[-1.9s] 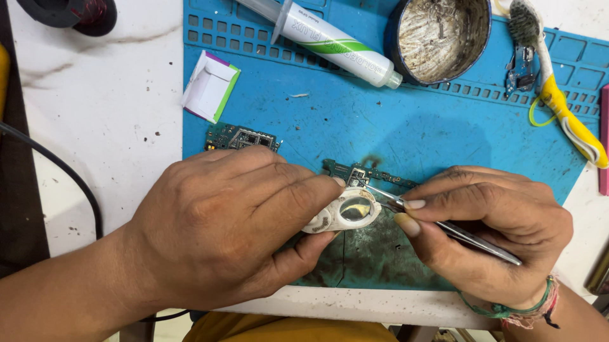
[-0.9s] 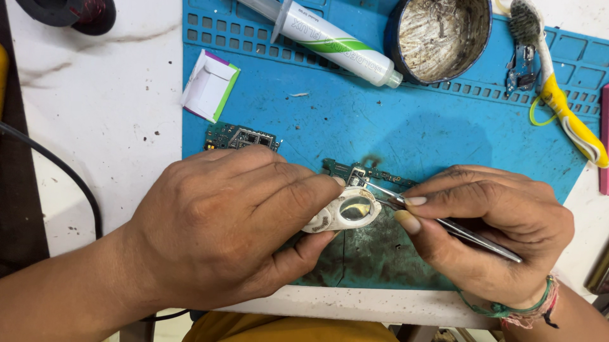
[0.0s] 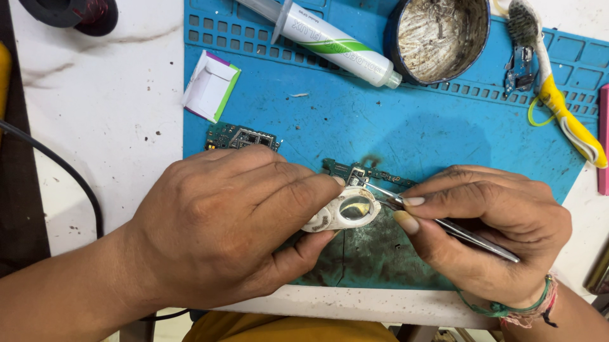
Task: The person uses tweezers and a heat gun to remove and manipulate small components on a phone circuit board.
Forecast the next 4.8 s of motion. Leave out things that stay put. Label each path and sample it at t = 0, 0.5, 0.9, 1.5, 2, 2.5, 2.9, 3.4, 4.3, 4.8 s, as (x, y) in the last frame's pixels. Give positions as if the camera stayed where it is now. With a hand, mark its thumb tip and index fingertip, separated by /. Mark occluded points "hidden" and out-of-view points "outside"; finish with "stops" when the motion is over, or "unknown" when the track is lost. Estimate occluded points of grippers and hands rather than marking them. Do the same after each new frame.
white folding magnifier loupe: (343, 210) (341, 211) (285, 134) hidden hidden hidden hidden hidden hidden hidden
curved metal tweezers: (442, 223) (445, 222) (482, 203) (473, 194) (484, 192) (470, 191) (469, 209) (450, 219) (444, 226) (446, 226)
green phone circuit board with narrow arm: (354, 180) (354, 180) (354, 180) (354, 180) (354, 180) (337, 186) (344, 178) (347, 182) (347, 190) (349, 191)
left hand: (329, 235)/(334, 182) (327, 236)/(331, 184) (288, 163)/(264, 114) (388, 198)/(382, 176) (361, 166)/(325, 153) (338, 177)/(318, 155) (323, 221)/(335, 151) (312, 228)/(339, 163) (313, 234)/(343, 166) (313, 233)/(346, 165)
right hand: (415, 220)/(418, 204) (417, 214)/(425, 201) (478, 187)/(481, 181) (461, 174)/(460, 169) (479, 173)/(478, 165) (437, 169)/(456, 157) (424, 190)/(440, 164) (415, 208)/(416, 191) (406, 213)/(408, 199) (407, 213)/(411, 198)

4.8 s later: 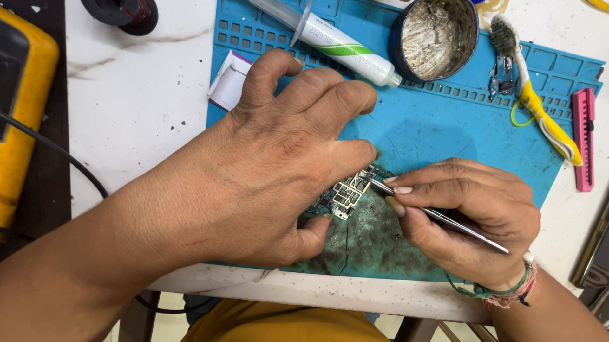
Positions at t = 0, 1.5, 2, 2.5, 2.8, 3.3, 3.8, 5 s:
green phone circuit board with narrow arm: (347, 192) (347, 191) (347, 190) (347, 190) (348, 189) (345, 187) (344, 184) (349, 176)

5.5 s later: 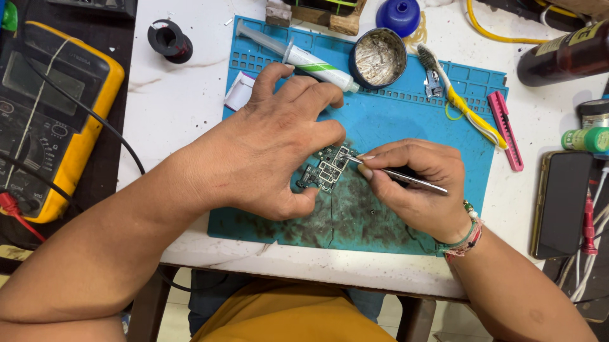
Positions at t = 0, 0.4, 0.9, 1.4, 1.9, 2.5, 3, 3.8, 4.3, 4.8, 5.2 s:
curved metal tweezers: (396, 175) (399, 175) (400, 176) (402, 176) (402, 177) (403, 177) (403, 177) (409, 173) (414, 172) (418, 168) (424, 161)
left hand: (307, 195)/(327, 141) (309, 195)/(329, 141) (310, 196)/(329, 139) (308, 196)/(327, 141) (308, 195)/(327, 141) (309, 195)/(327, 141) (310, 196)/(328, 142) (310, 196)/(328, 140) (279, 164)/(266, 127) (146, 201)/(119, 176) (293, 210)/(282, 172)
right hand: (371, 170)/(369, 161) (373, 170)/(370, 162) (374, 171)/(373, 164) (375, 171)/(374, 164) (376, 171)/(374, 163) (376, 171)/(374, 164) (376, 171)/(375, 164) (378, 165)/(383, 159) (384, 164)/(389, 157) (386, 158)/(392, 153) (397, 152)/(401, 147)

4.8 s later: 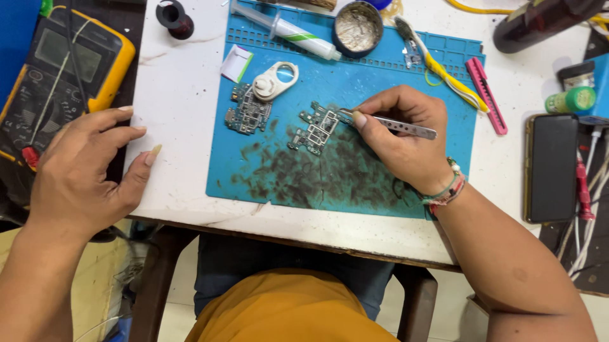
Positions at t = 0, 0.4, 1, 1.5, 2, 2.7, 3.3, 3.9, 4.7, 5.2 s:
curved metal tweezers: (388, 123) (394, 118) (405, 106) (399, 104) (408, 108) (401, 132) (399, 140) stops
green phone circuit board with narrow arm: (318, 130) (318, 130) (319, 131) (318, 133) (332, 132) (334, 139) stops
left hand: (153, 151)/(134, 127) (263, 129)/(254, 97) (326, 152)/(330, 110) (323, 153)/(322, 109) (335, 157)/(334, 107) (319, 157)/(333, 109) (320, 158)/(338, 108) stops
right hand: (359, 116)/(365, 111) (368, 110)/(372, 107) (380, 97)/(384, 96) (384, 94)/(384, 93) (391, 95)/(391, 95) (380, 131)/(388, 122) (373, 138)/(378, 132) stops

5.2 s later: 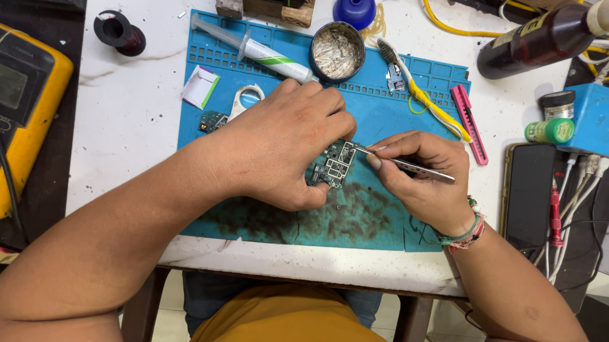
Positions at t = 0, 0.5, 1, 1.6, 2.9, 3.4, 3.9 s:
curved metal tweezers: (402, 164) (402, 164) (404, 165) (402, 164) (400, 165) (409, 163) (416, 156)
right hand: (376, 162)/(381, 155) (377, 162)/(380, 154) (376, 161)/(380, 155) (375, 162)/(377, 155) (375, 163)/(378, 156) (384, 160)/(390, 152) (389, 147)/(396, 137)

